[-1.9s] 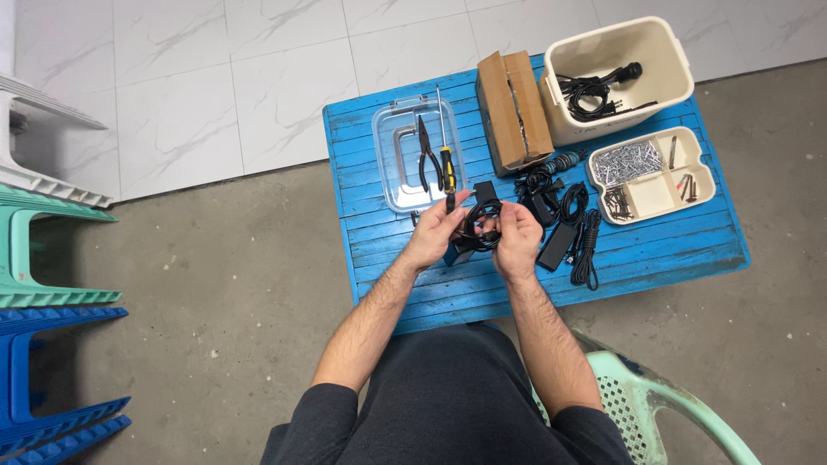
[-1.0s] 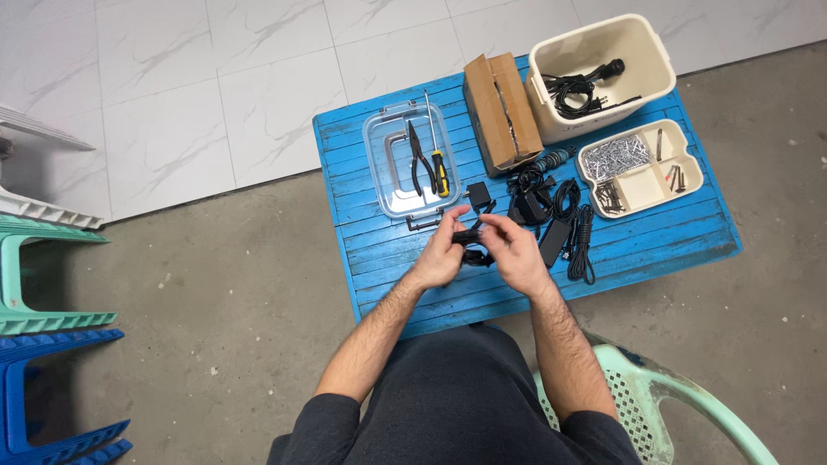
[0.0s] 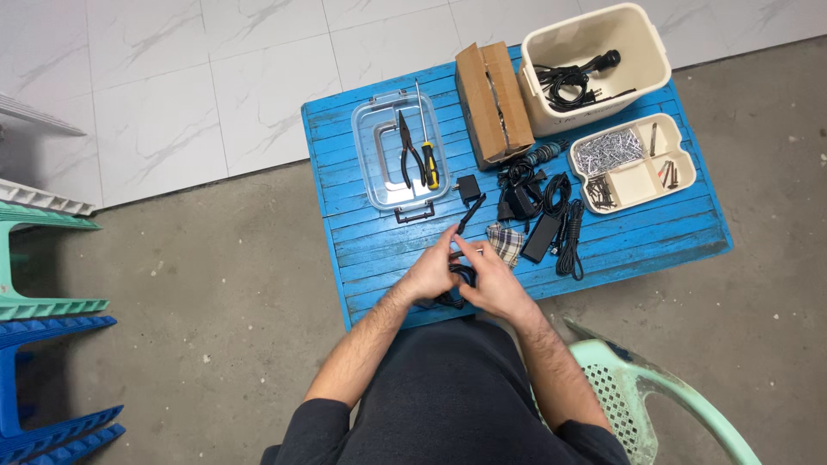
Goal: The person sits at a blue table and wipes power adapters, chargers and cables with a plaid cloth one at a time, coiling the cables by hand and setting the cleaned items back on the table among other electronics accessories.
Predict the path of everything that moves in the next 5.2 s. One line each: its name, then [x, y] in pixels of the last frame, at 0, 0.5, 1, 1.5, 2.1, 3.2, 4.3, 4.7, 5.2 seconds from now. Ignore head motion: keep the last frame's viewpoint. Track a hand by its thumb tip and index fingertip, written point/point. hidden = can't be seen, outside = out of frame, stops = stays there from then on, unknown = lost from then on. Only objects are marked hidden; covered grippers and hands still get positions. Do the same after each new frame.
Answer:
black power adapter with coiled cable: [459, 279] [446, 273] [448, 282] [447, 277] [438, 269] [433, 250] [444, 225] [439, 221] [437, 245]
plaid cloth: [505, 242] [505, 242] [505, 242] [505, 242] [505, 242] [453, 228] [464, 202] [462, 251] [456, 243]
left hand: [458, 279]/[454, 221] [447, 270]/[446, 257] [450, 281]/[441, 281] [454, 278]/[445, 275] [416, 242]/[424, 250] [429, 245]/[438, 246] [432, 217]/[446, 209] [410, 205]/[431, 202] [422, 214]/[428, 203]
right hand: [462, 282]/[459, 236] [455, 270]/[457, 251] [460, 277]/[456, 264] [459, 269]/[461, 252] [457, 241]/[448, 236] [460, 222]/[451, 225] [480, 205]/[464, 207] [467, 259]/[465, 226] [452, 234]/[435, 232]

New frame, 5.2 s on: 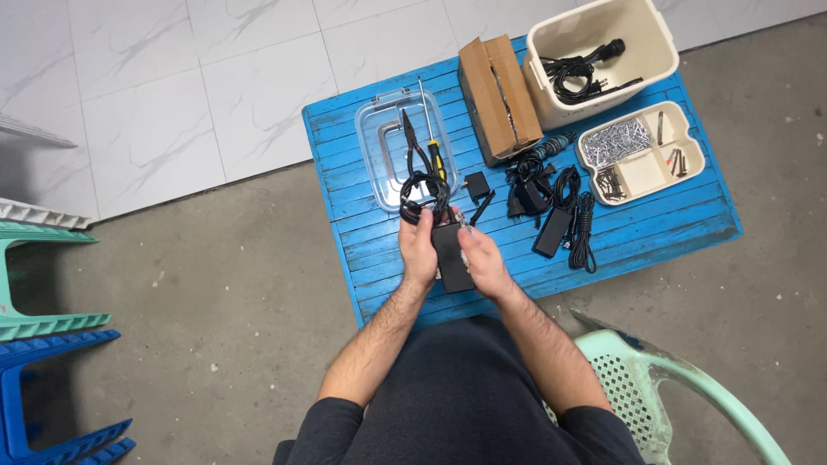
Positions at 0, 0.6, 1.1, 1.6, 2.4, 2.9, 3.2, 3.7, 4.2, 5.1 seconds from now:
black power adapter with coiled cable: [443, 242] [447, 237] [429, 243] [425, 229] [442, 227] [449, 226] [444, 224] [457, 242] [411, 242] [408, 229]
plaid cloth: [463, 239] [465, 248] [491, 242] [427, 274] [477, 256] [515, 236] [480, 243] [477, 222] [424, 289] [401, 278]
left hand: [426, 211]/[432, 199] [428, 212]/[433, 202] [391, 207]/[419, 208] [404, 197]/[418, 199] [397, 188]/[419, 183] [389, 202]/[407, 202] [423, 208]/[433, 205] [434, 214]/[440, 210] [389, 197]/[426, 208] [391, 202]/[412, 203]
right hand: [458, 230]/[440, 229] [449, 246]/[459, 223] [503, 248]/[501, 227] [420, 307]/[430, 245] [461, 270]/[476, 238] [531, 226]/[507, 213] [470, 267]/[471, 214] [473, 220]/[457, 215] [424, 326]/[436, 265] [401, 329]/[415, 262]

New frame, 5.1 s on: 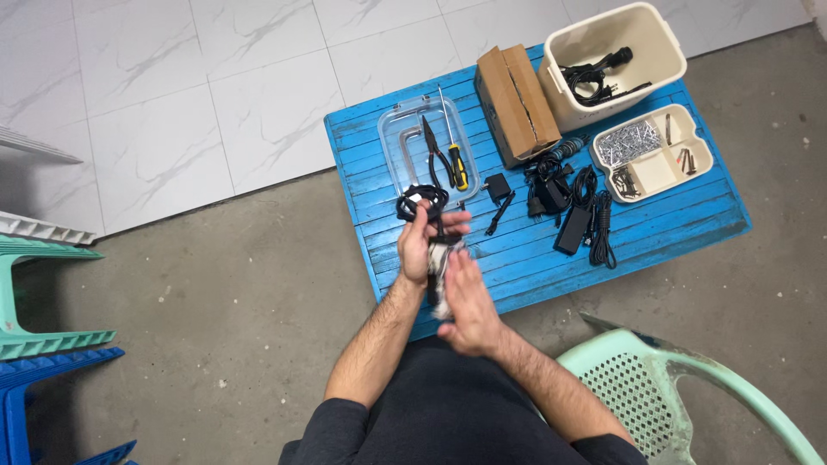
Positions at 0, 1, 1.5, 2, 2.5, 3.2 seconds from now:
black power adapter with coiled cable: [435, 234] [442, 245] [436, 238] [410, 234] [424, 229] [436, 231]
plaid cloth: [439, 276] [448, 233] [436, 290] [434, 272] [452, 258] [462, 254]
left hand: [420, 208]/[439, 209] [430, 197]/[461, 202] [412, 203]/[432, 204] [385, 227]/[395, 213] [416, 233]/[427, 212] [386, 197]/[406, 186]
right hand: [437, 328]/[448, 263] [449, 328]/[449, 254] [440, 356]/[435, 276] [443, 294]/[440, 245] [453, 255]/[451, 222] [464, 276]/[468, 238]

